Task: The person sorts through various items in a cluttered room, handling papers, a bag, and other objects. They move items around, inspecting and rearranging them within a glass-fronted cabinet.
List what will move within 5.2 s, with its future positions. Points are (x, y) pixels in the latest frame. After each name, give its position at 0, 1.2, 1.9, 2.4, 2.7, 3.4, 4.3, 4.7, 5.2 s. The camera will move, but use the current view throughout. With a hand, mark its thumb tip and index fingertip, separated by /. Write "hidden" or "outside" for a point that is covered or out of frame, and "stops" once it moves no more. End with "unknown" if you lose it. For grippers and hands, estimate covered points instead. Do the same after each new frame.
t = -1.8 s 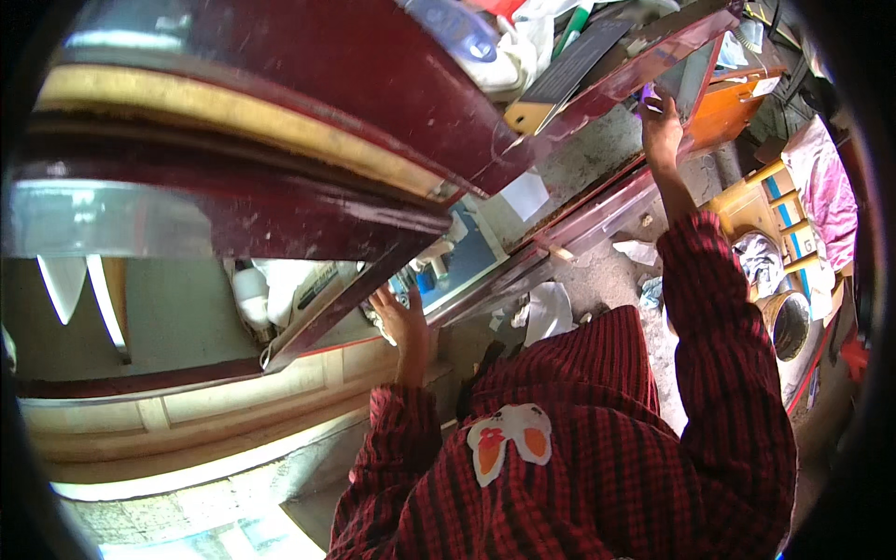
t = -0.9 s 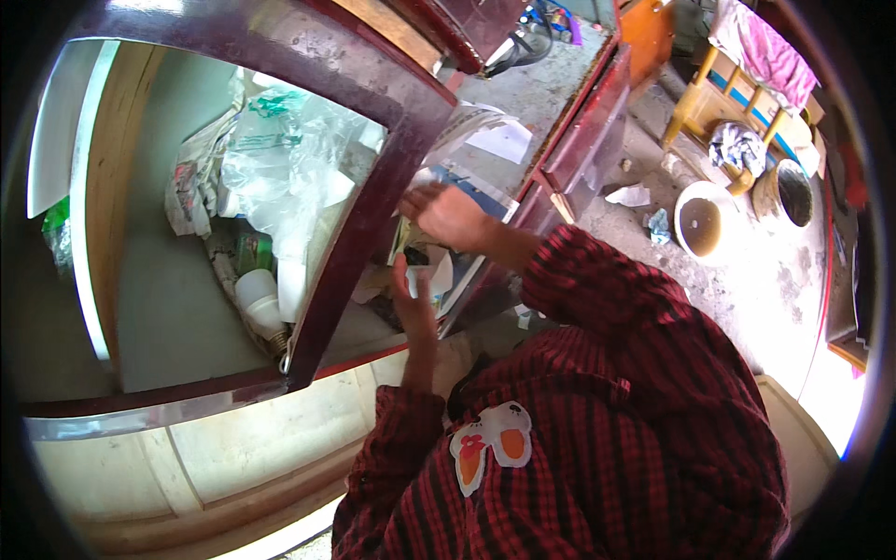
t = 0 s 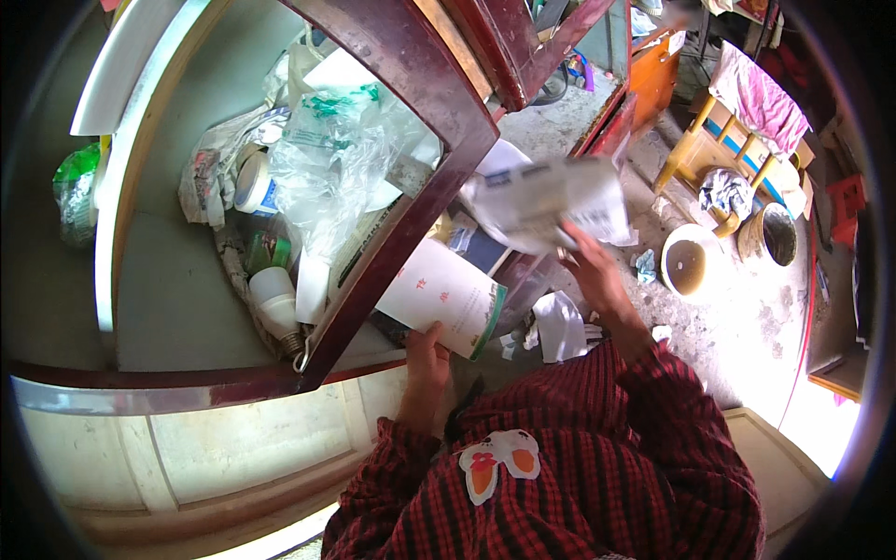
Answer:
green and white brochure: (441, 295) (580, 264) (583, 247) (602, 238) (603, 239) (622, 248) (634, 296) (649, 296) (667, 271)
brown leather notebook: hidden hidden hidden hidden hidden hidden (380, 243) (386, 235) (455, 142)
crumpled yellow paper: hidden (428, 236) (428, 236) (428, 236) (428, 236) (428, 236) (411, 236) (421, 200) (490, 96)
printed newspaper sheet: (549, 203) (643, 271) (643, 271) (643, 271) (643, 271) (643, 271) hidden hidden hidden
left hand: (439, 323)/(436, 302) (544, 293)/(560, 287) (544, 310)/(545, 290) (517, 275)/(529, 257) (517, 274)/(529, 258) (597, 311)/(601, 286) (356, 248)/(355, 256) (368, 235)/(376, 227) (464, 162)/(475, 160)
right hand: (588, 244)/(570, 225) (558, 311)/(552, 296) (594, 284)/(582, 284) (647, 281)/(637, 278) (648, 283)/(638, 278) (601, 302)/(593, 288) (624, 325)/(619, 315) (632, 328)/(628, 321) (651, 319)/(646, 314)

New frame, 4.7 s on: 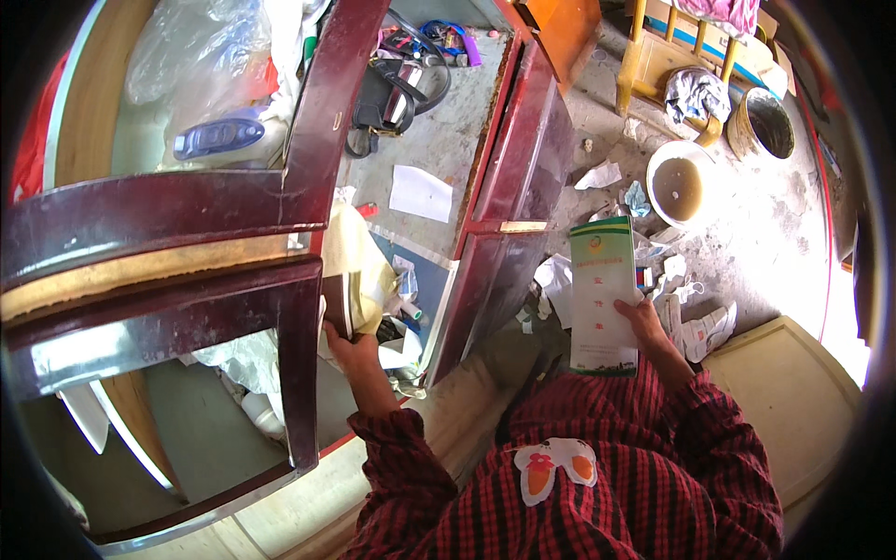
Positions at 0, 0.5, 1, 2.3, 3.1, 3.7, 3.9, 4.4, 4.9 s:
green and white brochure: (603, 295) (617, 262) (568, 258) (607, 236) (640, 187) (566, 219) stops
brown leather notebook: (340, 305) (363, 184) (510, 200) (416, 199) (358, 93) (384, 91) stops
crumpled yellow paper: (357, 259) (369, 134) (570, 169) (602, 196) (614, 224) (599, 207) stops
small white receipt booklet: hidden hidden (348, 285) (348, 285) (348, 285) (348, 285) (355, 294) (356, 281) (472, 293)
left hand: (322, 317)/(328, 303) (369, 218)/(381, 209) (512, 280)/(495, 254) (385, 241)/(403, 223) (348, 114)/(336, 121) (368, 298)/(341, 298) (362, 287)/(347, 293) (344, 284)/(334, 281) (463, 317)/(450, 309)
right hand: (615, 304)/(611, 294) (633, 291)/(628, 282) (561, 237)/(562, 242) (643, 226)/(630, 230) (647, 252)/(636, 254) (640, 290)/(643, 284) (622, 301)/(622, 294) (609, 303)/(607, 298) (543, 264)/(513, 268)

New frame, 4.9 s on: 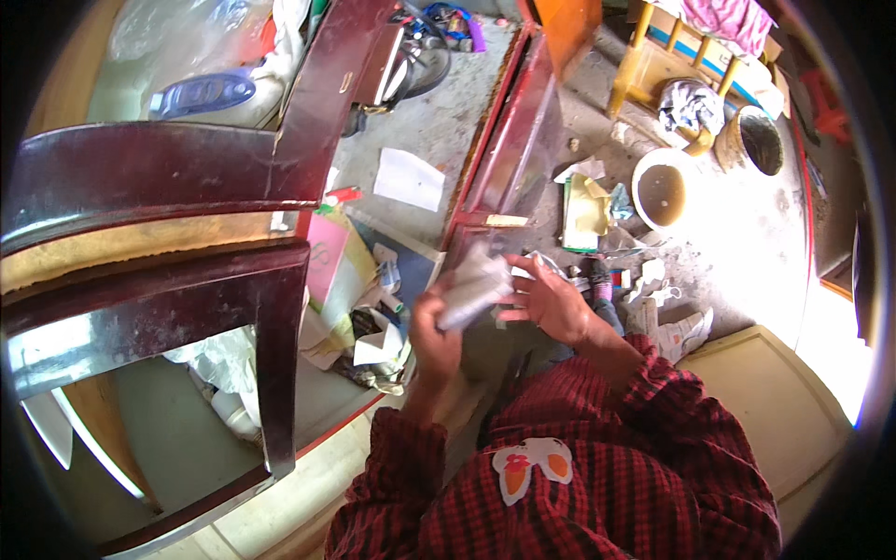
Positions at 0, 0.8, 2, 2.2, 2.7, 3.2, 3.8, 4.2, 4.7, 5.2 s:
small white receipt booklet: (473, 287) (526, 306) (535, 280) (542, 282) (554, 271) (570, 306) (552, 278) (496, 184) (400, 147) (372, 143)
left hand: (451, 310)/(439, 301) (489, 284)/(483, 263) (521, 296)/(514, 275) (517, 291)/(513, 274) (532, 286)/(526, 284) (553, 288)/(522, 249) (480, 245)/(480, 244) (433, 167)/(431, 162) (354, 160)/(351, 154) (323, 146)/(316, 142)
right hand: (539, 261)/(505, 262) (548, 271)/(533, 255) (558, 280)/(559, 237) (565, 279)/(574, 218) (584, 259)/(612, 209) (573, 285)/(566, 263) (541, 300)/(531, 280) (493, 180)/(493, 158) (420, 132)/(410, 129) (382, 152)/(383, 147)

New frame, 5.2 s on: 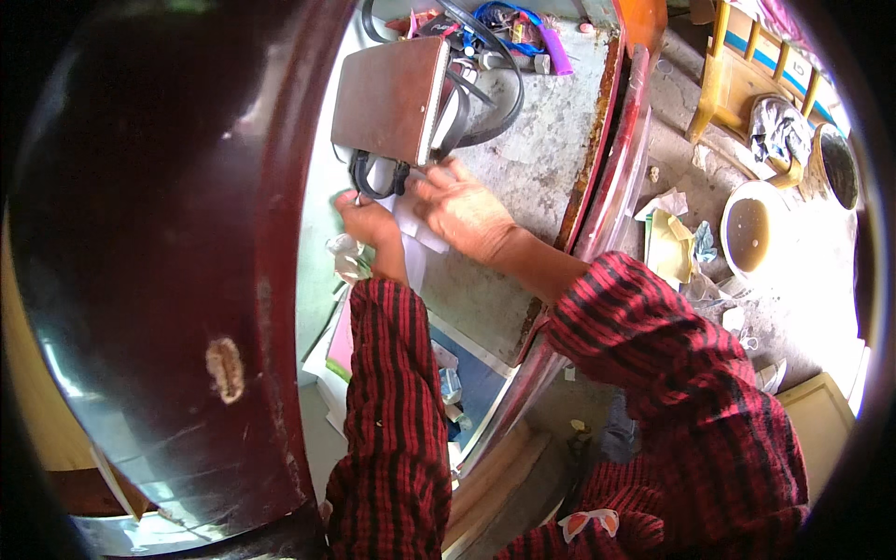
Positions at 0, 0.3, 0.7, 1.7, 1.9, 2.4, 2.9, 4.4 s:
small white receipt booklet: (417, 217) (419, 198) (410, 217) (410, 217) (410, 217) (410, 217) (410, 217) hidden
pink and green booklet: (342, 340) (342, 340) (377, 345) (370, 372) (404, 382) (509, 345) (437, 272) (409, 229)
white sheet of paper: (413, 263) (413, 263) (413, 263) (413, 263) (424, 269) (455, 286) (493, 306) (454, 312)
left hand: (360, 200)/(351, 195) (354, 199)/(347, 196) (353, 340)/(341, 331) (325, 395)/(319, 384) (376, 404)/(377, 382) (377, 224)/(348, 213) (471, 239)/(452, 217) (420, 289)/(410, 262)
right hand: (433, 220)/(434, 212) (431, 228)/(424, 213) (475, 238)/(455, 212) (436, 373)/(445, 328) (433, 371)/(427, 335) (581, 305)/(559, 277) (481, 227)/(483, 240) (483, 212)/(482, 196)

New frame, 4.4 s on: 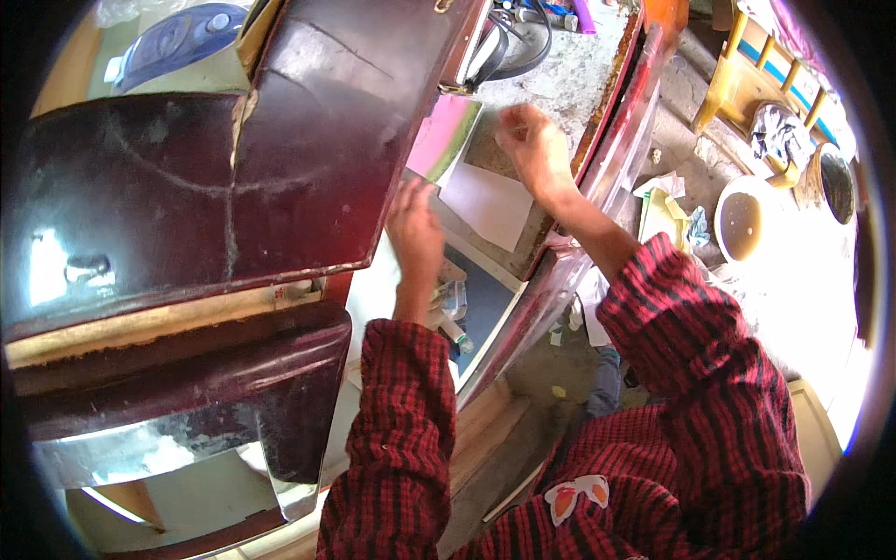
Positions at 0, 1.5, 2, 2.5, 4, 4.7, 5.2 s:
green tube with red cap: hidden hidden hidden (515, 213) (549, 6) (575, 14) (568, 0)
small clear plastic wrapper: hidden hidden hidden hidden (731, 250) (724, 258) (716, 270)
left hand: (431, 209)/(425, 182) (349, 231)/(349, 241) (367, 197)/(357, 206) (533, 185)/(527, 169) (570, 8)/(527, 15) (613, 47)/outside (626, 28)/outside
right hand: (503, 136)/(504, 123) (506, 192)/(501, 182) (506, 192)/(503, 182) (509, 152)/(492, 125) (726, 268)/(722, 260) (720, 287)/(719, 279) (727, 293)/(723, 286)

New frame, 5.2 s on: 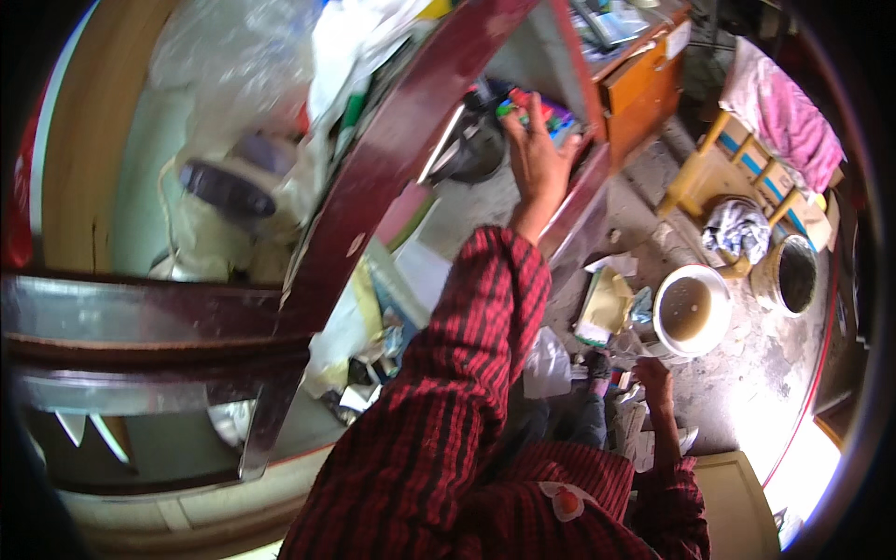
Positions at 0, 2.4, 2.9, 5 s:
stack of white and yellowed papers: (344, 333) (420, 360) (416, 379) (423, 397)
left hand: (566, 147)/(529, 103) (344, 386)/(361, 370) (417, 406)/(412, 387) (418, 411)/(436, 395)
right hand: (636, 371)/(635, 365) (469, 377)/(472, 361) (485, 396)/(482, 384) (395, 338)/(402, 321)

